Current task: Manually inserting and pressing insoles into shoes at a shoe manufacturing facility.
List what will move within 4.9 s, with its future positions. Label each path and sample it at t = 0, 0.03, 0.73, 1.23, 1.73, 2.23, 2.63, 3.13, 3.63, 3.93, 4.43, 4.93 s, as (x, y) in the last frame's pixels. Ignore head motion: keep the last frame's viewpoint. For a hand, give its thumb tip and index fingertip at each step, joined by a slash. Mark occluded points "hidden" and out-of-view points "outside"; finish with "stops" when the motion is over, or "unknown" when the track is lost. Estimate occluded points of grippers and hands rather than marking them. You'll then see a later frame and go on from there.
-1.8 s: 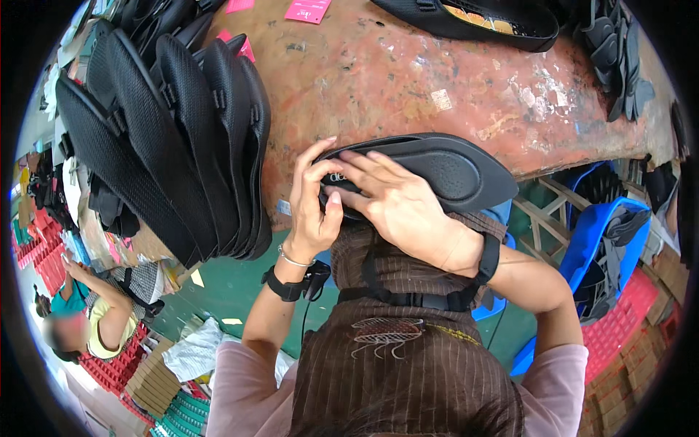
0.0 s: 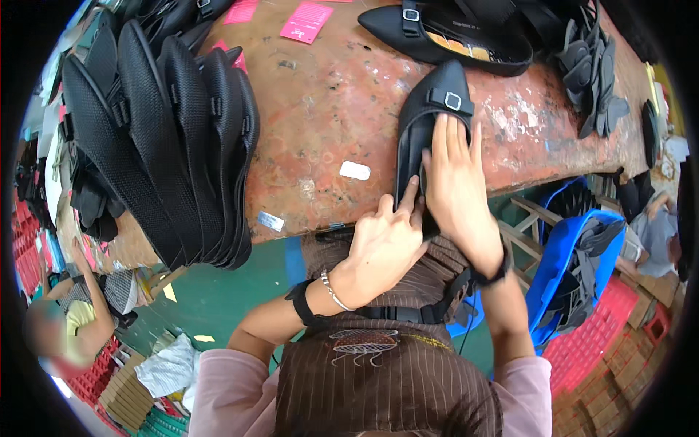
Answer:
black pointed flat shoe with buckle: (433, 142) (432, 142) (439, 137) (445, 177) (518, 157) (500, 202) (466, 205) (432, 195) (450, 202) (455, 212) (415, 125) (423, 159)
black insole with logo: (421, 151) (421, 148) (430, 148) (446, 192) hidden hidden hidden hidden hidden hidden hidden hidden
large stack of nested black shoes: (169, 153) (169, 153) (169, 153) (169, 153) (253, 196) (283, 210) (280, 206) (280, 214) (315, 185) (319, 182) (282, 164) (309, 163)
black buckled flat shoe with logo insole: hidden hidden hidden hidden (130, 74) (130, 74) (130, 74) (130, 74) (120, 70) hidden (59, 149) (57, 153)
black buckled flat shoe with logo insole: hidden hidden hidden hidden hidden hidden hidden hidden (152, 35) (152, 35) (152, 35) (177, 29)
left hand: (422, 240)/(416, 200) (420, 240)/(414, 201) (422, 242)/(421, 198) (147, 259)/(93, 247) (245, 278)/(195, 203) (317, 277)/(260, 210) (330, 270)/(260, 204) (168, 172)/(120, 101) (148, 147)/(120, 123) unknown
right hand: (434, 147)/(440, 124) (430, 168)/(436, 133) (430, 119)/(432, 122) (476, 204)/(486, 182) (436, 253)/(493, 174) (454, 239)/(478, 207) (428, 242)/(449, 211) (390, 250)/(394, 233) (403, 243)/(419, 199) (406, 247)/(408, 199) (363, 208)/(357, 166) (367, 177)/(368, 161)

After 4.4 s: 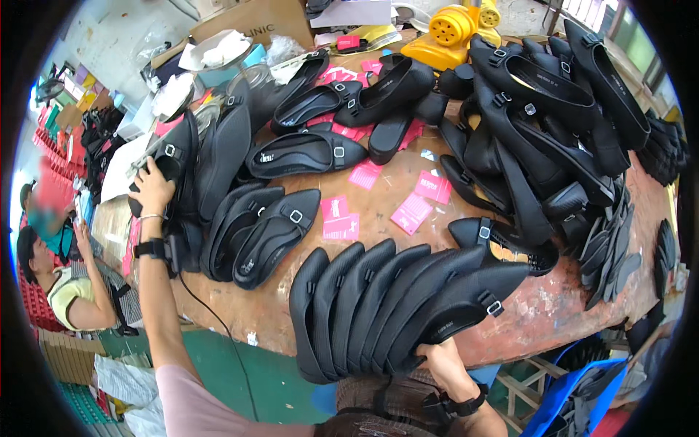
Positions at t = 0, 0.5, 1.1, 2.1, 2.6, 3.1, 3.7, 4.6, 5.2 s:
black pointed flat shoe with buckle: (464, 308) (461, 327) (465, 327) (473, 328) (468, 329) (469, 326) (465, 323) (465, 324) (468, 330)
large stack of nested black shoes: (371, 308) (384, 310) (385, 310) (382, 311) (383, 315) (384, 312) (382, 313) (385, 315) (388, 314)
black buckled flat shoe with logo insole: (169, 164) (176, 178) (176, 178) (176, 178) (176, 178) (176, 178) (176, 178) (176, 178) hidden
black buckled flat shoe with logo insole: (306, 155) (317, 153) (194, 128) (152, 135) (152, 135) (152, 135) (152, 135) hidden hidden
black buckled pump: (289, 85) (289, 85) (289, 85) (320, 69) (165, 65) (194, 93) (200, 119) stops
black pointed flat shoe with buckle: (315, 104) (315, 104) (315, 104) (315, 104) (315, 104) (315, 104) (296, 152) (150, 141) (151, 153)
black buckled flat shoe with logo insole: (276, 237) (276, 237) (276, 237) (276, 237) (276, 237) (276, 237) (276, 237) (276, 237) (283, 252)
left hand: (169, 178)/(151, 151) (293, 152)/(294, 123) (152, 125)/(149, 113) (307, 86)/(306, 80) (142, 22)/(137, 15) (169, 144)/(162, 131) (288, 172)/(284, 162) (145, 161)/(143, 152) (247, 262)/(220, 221)
right hand: (416, 351)/(418, 323) (421, 331)/(423, 320) (416, 326)/(417, 315) (449, 279)/(449, 273) (435, 297)/(435, 290) (430, 318)/(431, 311) (431, 326)/(430, 318) (432, 328)/(431, 317) (439, 331)/(439, 319)

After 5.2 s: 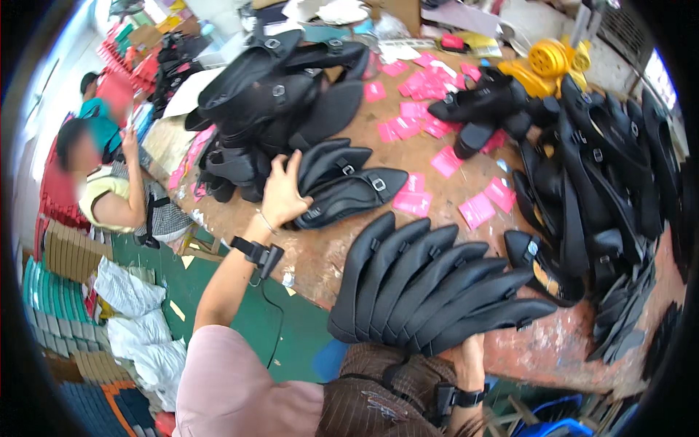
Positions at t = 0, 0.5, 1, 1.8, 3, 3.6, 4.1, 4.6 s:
small stack of nested black shoes: (333, 184) (220, 149) (192, 82) (246, 123) (309, 126) stops
black buckled flat shoe with logo insole: (347, 197) (355, 160) (355, 160) (355, 160) (355, 160) (355, 160) (358, 159) (258, 61)
black flat shoe with textured sole: hidden hidden hidden hidden (344, 174) (351, 177) (350, 168) (256, 31)
left hand: (308, 197)/(296, 151) (203, 179)/(163, 163) (202, 132)/(202, 138) (185, 127)/(169, 129) (340, 212)/(316, 163) (342, 242)/(325, 181) (327, 176)/(350, 160) (229, 66)/(260, 49)

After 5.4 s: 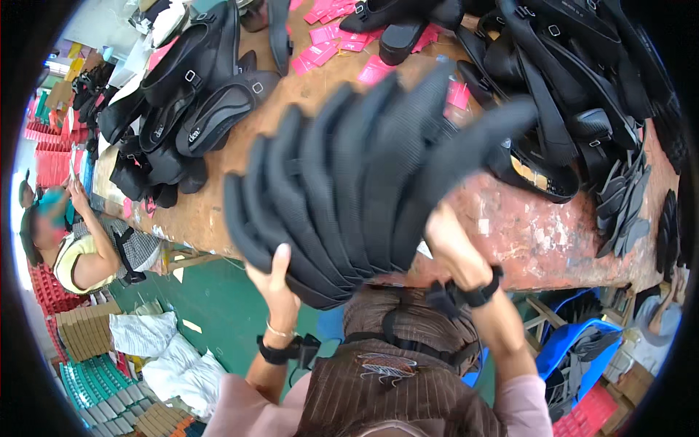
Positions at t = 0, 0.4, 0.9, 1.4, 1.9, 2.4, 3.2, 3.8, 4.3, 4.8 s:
black pointed flat shoe with buckle: (453, 169) (307, 109) (301, 97) stops
large stack of nested black shoes: (339, 191) (278, 188) (279, 158) (276, 175) stops
black pointed flat shoe with buckle: (530, 173) (530, 173) (530, 173) (530, 173) (467, 184) (429, 194) (435, 238) (436, 238) (438, 239) (443, 236)
black insole with logo: hidden hidden hidden (621, 205) (635, 220) (624, 242) (573, 261) (447, 243) (443, 242) (450, 235)
left hand: (283, 247)/(260, 230) (284, 233)/(250, 234) (254, 203)/(236, 199) (543, 206)/(548, 165) (469, 259)/(463, 231) (424, 253)/(418, 244) (415, 270)/(387, 212) (416, 269)/(361, 215) (402, 267)/(385, 201) (406, 265)/(402, 234)
right hand: (398, 205)/(391, 194) (325, 144)/(328, 125) (443, 151)/(427, 137) (621, 192)/(621, 209) (610, 226)/(617, 214) (625, 300)/(610, 255) (592, 264)/(588, 226) (408, 254)/(400, 236) (394, 259)/(378, 242) (436, 239)/(429, 225)

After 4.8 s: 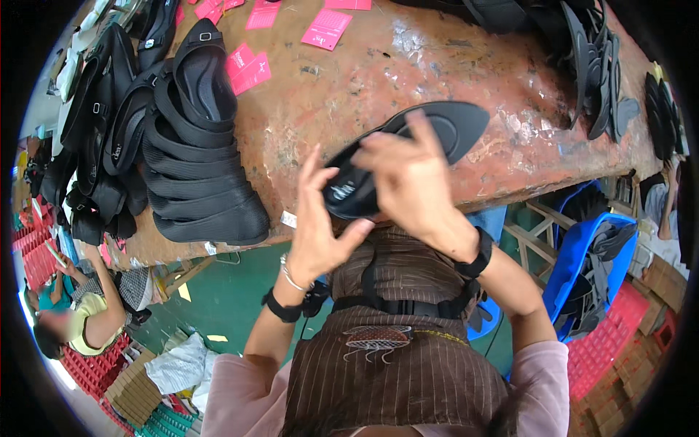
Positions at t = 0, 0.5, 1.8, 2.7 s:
black pointed flat shoe with buckle: (402, 162) (434, 146) (429, 145) (425, 133)
black insole with logo: (404, 158) (432, 196) (423, 157) (433, 143)
left hand: (358, 211)/(339, 174) (419, 251)/(414, 221) (427, 242)/(421, 208) (433, 233)/(426, 203)
right hand: (387, 168)/(371, 153) (443, 223)/(441, 212) (435, 146)/(436, 136) (429, 122)/(434, 101)

